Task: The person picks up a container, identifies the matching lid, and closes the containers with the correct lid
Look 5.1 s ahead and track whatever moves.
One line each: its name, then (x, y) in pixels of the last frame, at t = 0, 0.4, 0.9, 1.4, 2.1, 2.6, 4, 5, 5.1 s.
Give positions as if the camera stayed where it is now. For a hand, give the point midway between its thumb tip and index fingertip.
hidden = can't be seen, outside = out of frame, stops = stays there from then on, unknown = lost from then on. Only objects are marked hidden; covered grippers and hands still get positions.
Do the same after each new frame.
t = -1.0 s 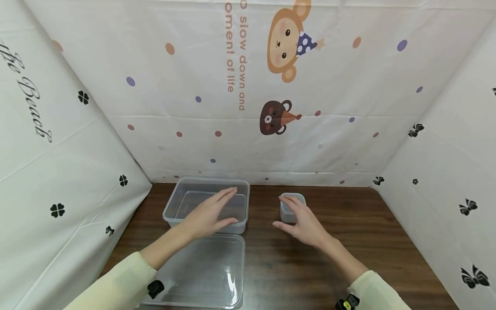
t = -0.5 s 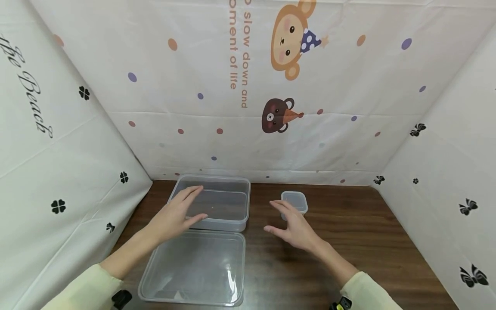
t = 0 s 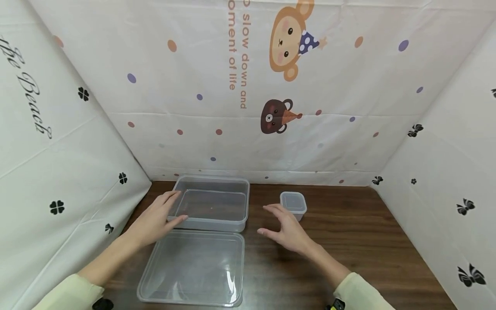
large clear rectangular plastic lid: (195, 268) (195, 268) (195, 268) (195, 268) (194, 267) (193, 267) (193, 263) (192, 255) (192, 252)
left hand: (182, 205) (168, 208) (155, 222) (155, 237) (162, 241) (160, 248) (158, 236) (155, 227) (155, 225)
right hand: (262, 221) (257, 226) (255, 228) (250, 238) (245, 252) (242, 256) (246, 249) (246, 241) (247, 239)

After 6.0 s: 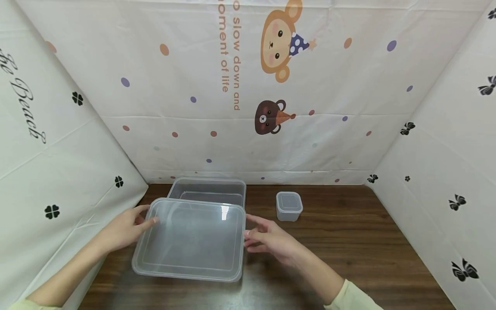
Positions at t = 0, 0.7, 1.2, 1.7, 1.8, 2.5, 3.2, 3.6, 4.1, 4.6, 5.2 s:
large clear rectangular plastic lid: (191, 239) (198, 222) (200, 210) (203, 202) (203, 200) (206, 192) (205, 190) (204, 191) (204, 192) (209, 193) (209, 198)
left hand: (152, 214) (153, 202) (152, 190) (152, 184) (152, 182) (152, 179) (149, 182) (149, 186) (151, 188) (155, 194) (161, 200)
right hand: (246, 226) (249, 220) (251, 209) (253, 202) (253, 200) (255, 196) (255, 196) (256, 196) (259, 196) (259, 199) (258, 205)

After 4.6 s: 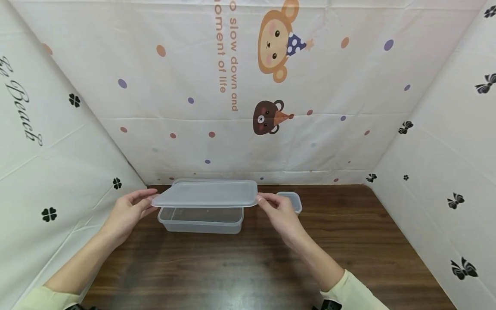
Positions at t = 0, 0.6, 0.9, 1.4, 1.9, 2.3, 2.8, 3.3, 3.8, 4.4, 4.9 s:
left hand: (153, 195) (159, 201) (159, 207) (162, 208) (162, 206) (161, 202) (159, 198) (157, 198) (159, 200) stops
right hand: (257, 199) (256, 206) (258, 207) (259, 206) (256, 207) (253, 204) (249, 200) (246, 199) (245, 200) stops

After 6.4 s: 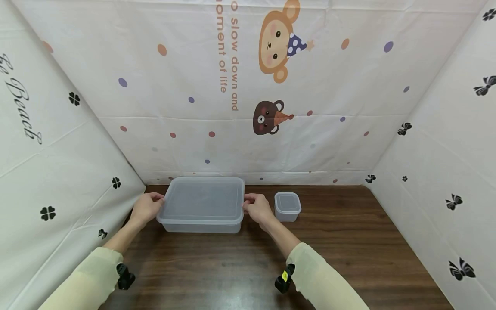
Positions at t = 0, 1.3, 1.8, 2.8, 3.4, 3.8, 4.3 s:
left hand: (161, 201) (162, 202) (162, 202) (160, 206) (159, 206) (157, 205) (175, 202)

